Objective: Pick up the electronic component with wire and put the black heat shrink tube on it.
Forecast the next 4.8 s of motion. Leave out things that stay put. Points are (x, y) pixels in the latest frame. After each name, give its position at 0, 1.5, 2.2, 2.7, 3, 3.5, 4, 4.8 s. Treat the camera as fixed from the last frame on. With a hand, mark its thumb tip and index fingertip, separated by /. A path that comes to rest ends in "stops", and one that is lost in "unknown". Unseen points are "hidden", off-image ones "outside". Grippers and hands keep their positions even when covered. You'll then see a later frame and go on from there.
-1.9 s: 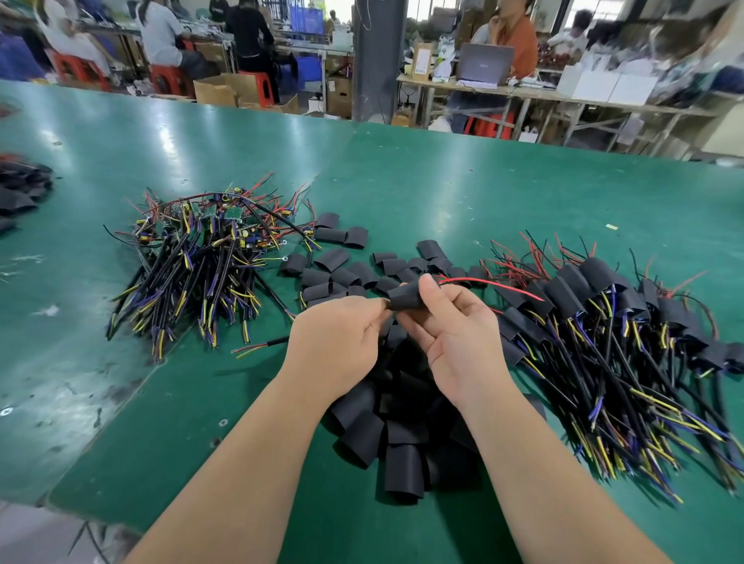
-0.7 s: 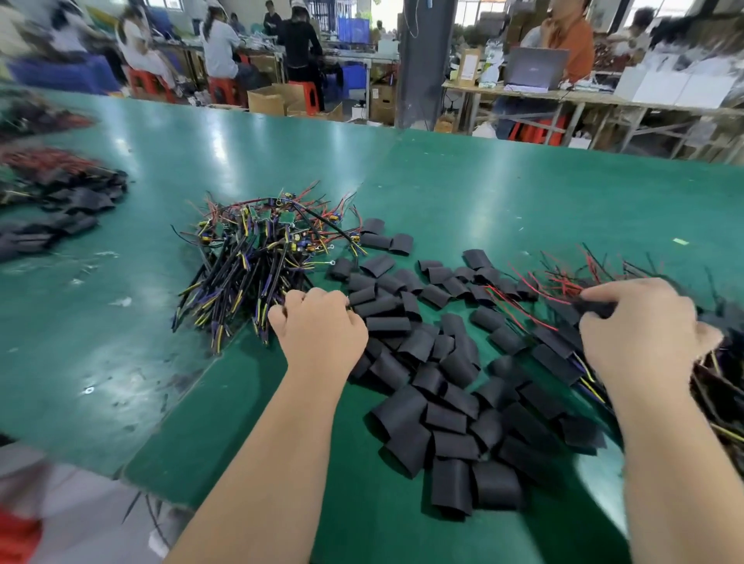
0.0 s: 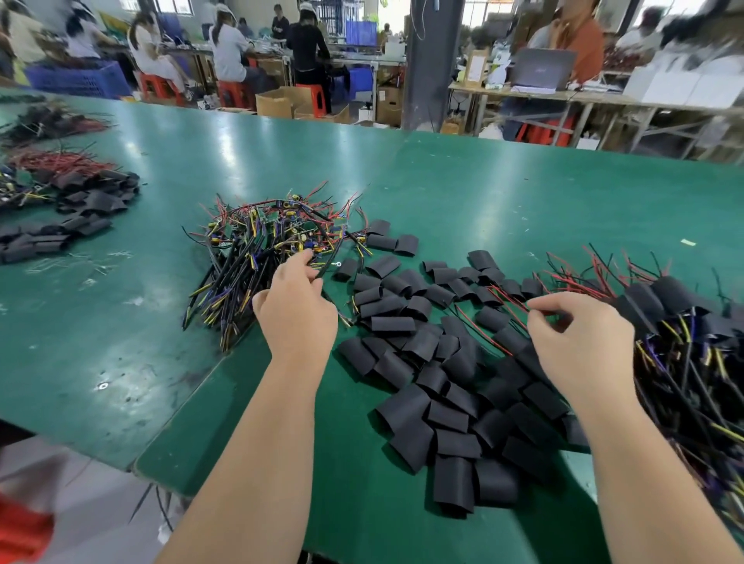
small circuit board with wires: hidden (390, 270) (400, 276) (423, 294) (422, 292) (443, 304) (445, 303) (461, 315)
black heat shrink tube: hidden hidden (477, 312) (586, 284) (586, 276) (486, 294) (512, 290) (482, 309)
left hand: (307, 282)/(308, 250) (369, 275)/(371, 278) (377, 282)/(379, 285) (397, 296)/(403, 304) (395, 296)/(400, 301) (419, 306)/(420, 315) (418, 303)/(425, 314) (436, 316)/(439, 318)
right hand: (537, 311)/(523, 306) (418, 273)/(419, 259) (469, 294)/(508, 293) (614, 275)/(605, 276) (625, 266)/(594, 266) (477, 300)/(483, 278) (505, 290)/(504, 272) (475, 289)/(476, 306)

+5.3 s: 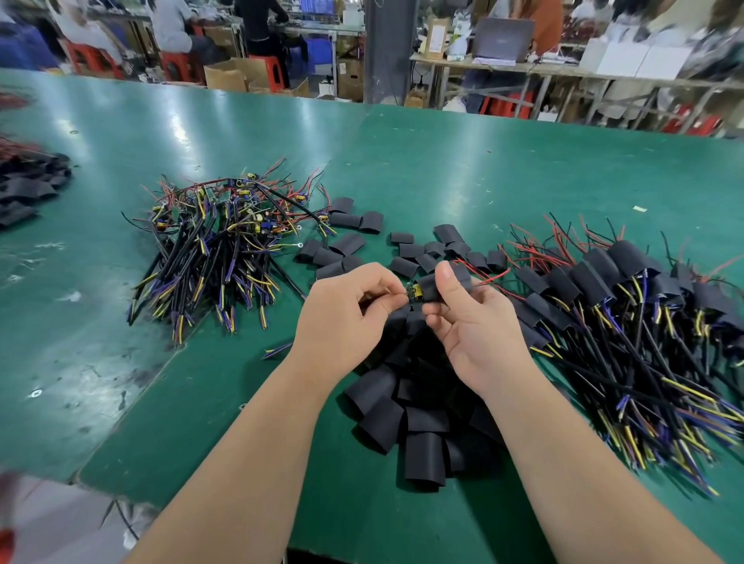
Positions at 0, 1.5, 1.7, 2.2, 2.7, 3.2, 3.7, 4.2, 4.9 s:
small circuit board with wires: (423, 290) (489, 242) (586, 210) hidden hidden hidden hidden hidden hidden
black heat shrink tube: (444, 283) (499, 236) (588, 199) hidden hidden hidden hidden hidden hidden
small circuit board with wires: hidden hidden hidden hidden hidden (309, 192) (426, 273) (396, 269) (350, 254)
left hand: (401, 294)/(403, 293) (360, 249)/(359, 269) (309, 280)/(304, 259) (275, 271)/(267, 247) (250, 252)/(246, 227) (275, 190)/(278, 191) (404, 277)/(408, 285) (368, 269)/(375, 277) (323, 256)/(333, 264)
right hand: (439, 268)/(434, 274) (492, 236)/(494, 246) (590, 200)/(587, 206) (514, 289)/(511, 282) (482, 295)/(477, 286) (473, 282)/(460, 281) (444, 265)/(436, 276) (448, 290)/(443, 293) (434, 309)/(441, 307)

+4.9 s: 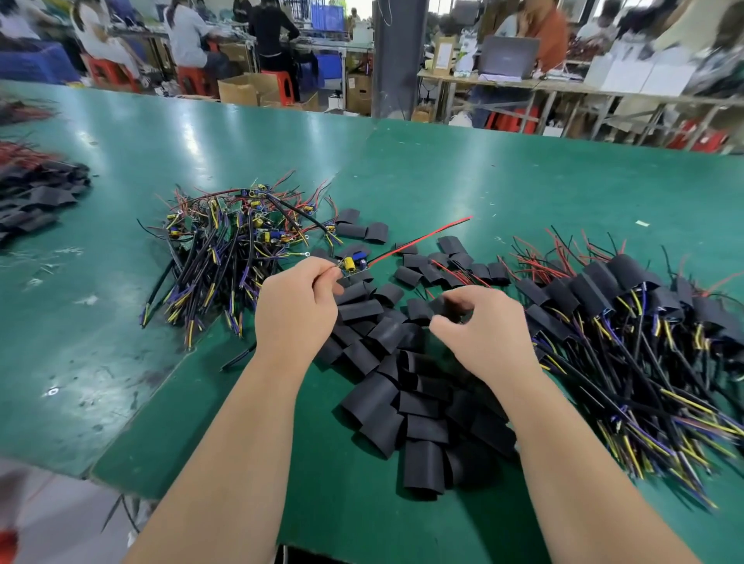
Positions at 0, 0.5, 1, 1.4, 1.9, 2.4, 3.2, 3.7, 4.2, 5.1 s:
small circuit board with wires: (355, 263) (353, 261) (352, 259) (359, 266) (370, 277) (390, 281) (412, 283) (414, 287) (574, 211) hidden
black heat shrink tube: hidden (356, 316) (375, 289) (522, 255) (498, 243) (432, 272) (433, 281) (419, 285) (575, 203) hidden
left hand: (329, 265)/(338, 273) (327, 265)/(336, 268) (324, 267)/(337, 269) (332, 269)/(344, 276) (341, 278)/(355, 290) (365, 281)/(374, 295) (389, 284)/(398, 282) (386, 292)/(391, 286) (300, 290)/(289, 267) (284, 279)/(285, 263)
right hand: (436, 318)/(442, 316) (360, 318)/(357, 292) (368, 306)/(370, 267) (533, 258)/(516, 253) (519, 242)/(491, 242) (420, 275)/(434, 263) (428, 270)/(414, 273) (400, 286)/(416, 259) (581, 209)/(588, 203) (525, 315)/(517, 305)

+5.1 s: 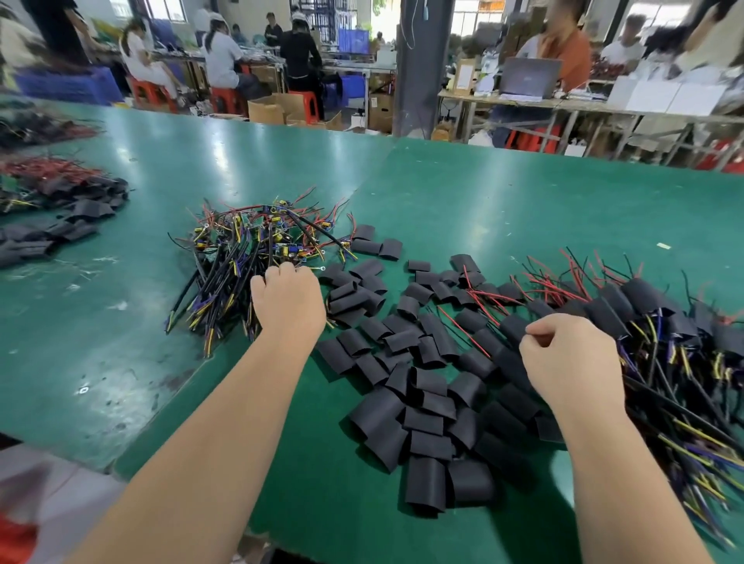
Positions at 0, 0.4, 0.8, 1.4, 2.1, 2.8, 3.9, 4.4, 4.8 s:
small circuit board with wires: hidden hidden hidden (361, 213) (449, 303) (439, 311) (345, 256) (349, 257) (354, 262)
left hand: (299, 293)/(301, 277) (290, 324)/(301, 320) (278, 261)/(264, 232) (313, 218)/(327, 191) (421, 298)/(425, 324) (417, 312)/(420, 314) (328, 267)/(332, 273) (332, 268)/(336, 276) (335, 271)/(341, 277)
right hand: (534, 337)/(527, 326) (527, 334)/(520, 324) (518, 331)/(511, 322) (503, 318)/(491, 315) (477, 299)/(465, 294) (462, 298)/(456, 300) (411, 333)/(407, 307) (429, 452)/(410, 360) (371, 398)/(353, 361)

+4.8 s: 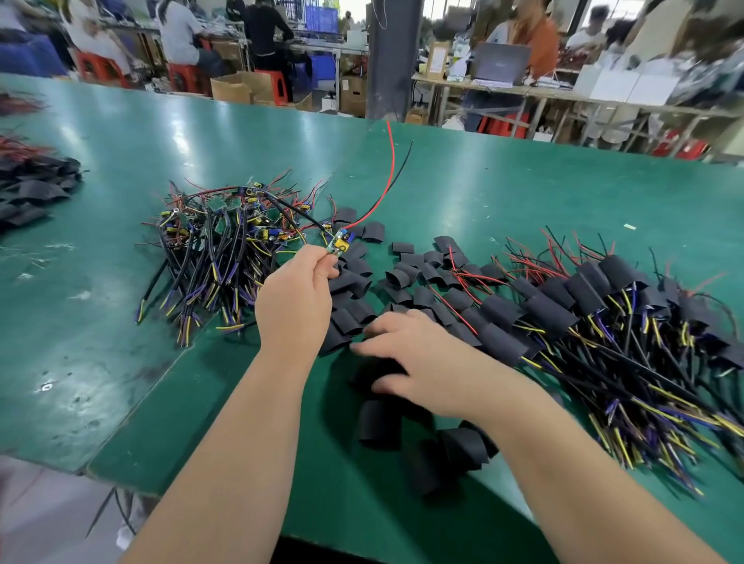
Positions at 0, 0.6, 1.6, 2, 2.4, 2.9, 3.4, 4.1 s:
small circuit board with wires: (341, 242) (352, 245) (402, 292) (404, 292) (402, 294) (402, 298) (432, 296) (442, 288)
black heat shrink tube: hidden (381, 356) (545, 254) (539, 268) (549, 258) (535, 260) (473, 275) (459, 285)
left hand: (322, 252)/(327, 258) (331, 253)/(336, 260) (379, 291)/(382, 301) (381, 290)/(383, 299) (381, 296)/(383, 301) (383, 296)/(383, 300) (407, 294)/(415, 310) (421, 292)/(433, 305)
right hand: (364, 378)/(342, 342) (373, 364)/(363, 343) (570, 246)/(540, 248) (556, 261)/(530, 263) (575, 248)/(531, 255) (531, 251)/(533, 242) (478, 285)/(474, 256) (464, 285)/(450, 272)

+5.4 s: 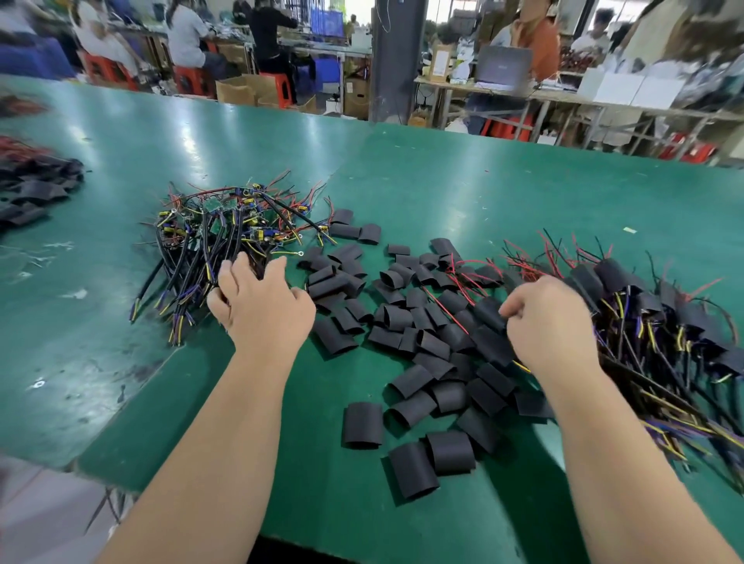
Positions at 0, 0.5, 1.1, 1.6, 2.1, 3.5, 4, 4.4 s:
small circuit board with wires: hidden hidden hidden (226, 146) (452, 252) (386, 272) (334, 235) (322, 227)
left hand: (289, 289)/(279, 258) (261, 284)/(269, 282) (237, 247)/(218, 243) (148, 186)/(161, 166) (333, 264)/(365, 262) (362, 280)/(360, 289) (313, 256)/(319, 256) (296, 252)/(308, 248)
right hand: (523, 318)/(501, 311) (484, 311)/(469, 306) (468, 314)/(453, 308) (466, 309)/(454, 305) (453, 287)/(461, 249) (414, 298)/(387, 263) (339, 234)/(336, 208) (340, 245)/(348, 247)

